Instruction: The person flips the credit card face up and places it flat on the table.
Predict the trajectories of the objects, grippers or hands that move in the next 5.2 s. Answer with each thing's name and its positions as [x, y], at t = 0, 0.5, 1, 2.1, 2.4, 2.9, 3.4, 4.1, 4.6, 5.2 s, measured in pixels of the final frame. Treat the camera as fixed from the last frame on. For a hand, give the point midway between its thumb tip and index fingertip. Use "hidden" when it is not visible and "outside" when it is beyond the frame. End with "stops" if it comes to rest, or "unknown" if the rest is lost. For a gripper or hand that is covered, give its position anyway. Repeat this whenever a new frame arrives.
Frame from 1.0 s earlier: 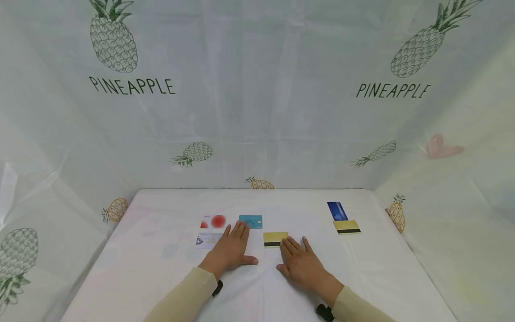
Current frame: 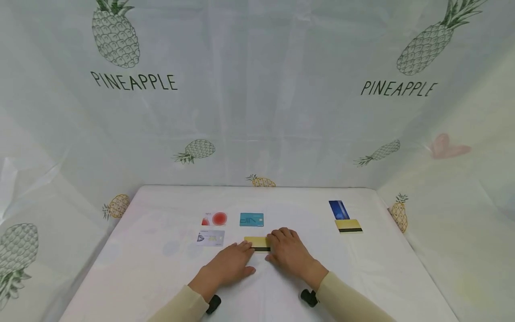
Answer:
left hand: [255, 266] [253, 252] [252, 252] [252, 248] [254, 247] [259, 247] [254, 246] [250, 246] [245, 244] [250, 253]
right hand: [268, 252] [266, 251] [266, 251] [263, 248] [262, 247] [260, 248] [263, 245] [262, 247] [263, 242] [264, 243]

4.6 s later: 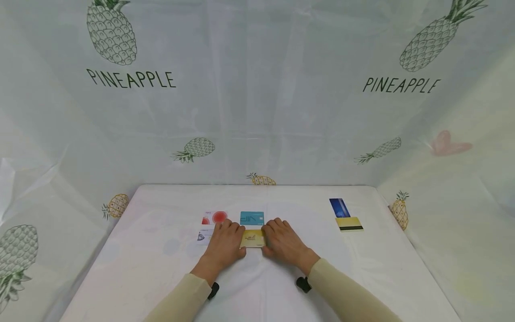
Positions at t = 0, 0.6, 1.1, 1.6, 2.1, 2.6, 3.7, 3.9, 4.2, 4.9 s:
gold credit card: [349, 224] [349, 224] [349, 224] [349, 224] [349, 224] [349, 224] [311, 229] [295, 231] [287, 232] [287, 239]
left hand: [245, 243] [251, 252] [250, 255] stops
right hand: [264, 241] [265, 242] [264, 248] [264, 248] [266, 248] [301, 241] [305, 253] [290, 255] [281, 255] [291, 257]

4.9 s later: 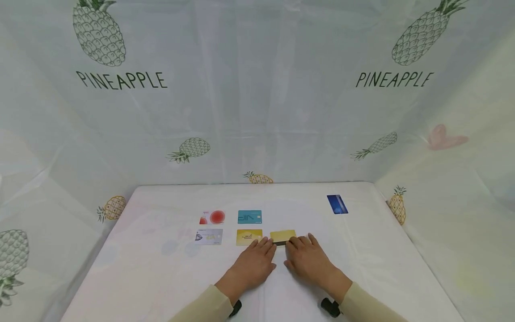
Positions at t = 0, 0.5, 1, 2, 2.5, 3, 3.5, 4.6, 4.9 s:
left hand: [277, 261] [276, 262] [275, 261] [278, 247] [276, 243] [275, 241] [282, 243] [275, 241] [278, 241]
right hand: [289, 255] [291, 244] [293, 245] [293, 245] [294, 244] [287, 243] [282, 244] [288, 240] [292, 239]

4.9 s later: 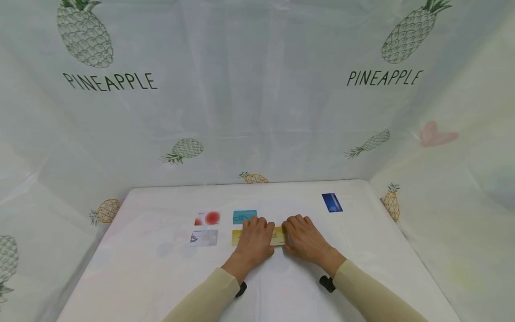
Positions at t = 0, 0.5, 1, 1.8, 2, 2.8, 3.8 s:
gold credit card: [277, 236] [281, 232] [281, 232] [281, 231] [282, 227] [282, 217] [282, 217]
left hand: [272, 240] [273, 237] [273, 236] [282, 250] [284, 248] [285, 239] [285, 239]
right hand: [287, 238] [294, 236] [294, 236] [292, 244] [291, 243] [290, 233] [322, 225]

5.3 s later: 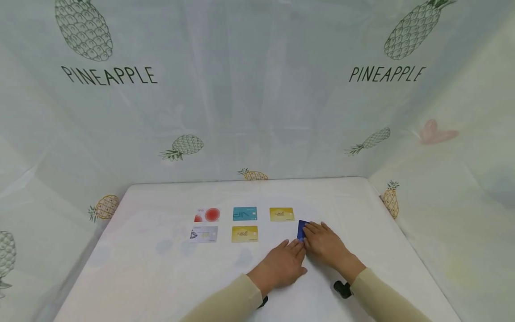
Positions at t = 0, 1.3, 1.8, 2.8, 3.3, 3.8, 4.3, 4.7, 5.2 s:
dark blue credit card: [305, 232] [287, 240] [287, 239] [287, 240] [284, 240] stops
left hand: [308, 265] [282, 247] [282, 245] [280, 243] [282, 243] [285, 245] [283, 244] [278, 243] [279, 243]
right hand: [308, 238] [296, 245] [295, 245] [294, 245] [292, 244] [287, 245] stops

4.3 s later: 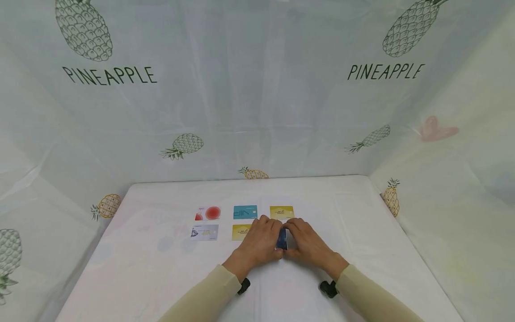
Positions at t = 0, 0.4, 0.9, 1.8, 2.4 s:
right hand: [285, 243] [289, 239] [287, 241] [297, 236] [295, 241]

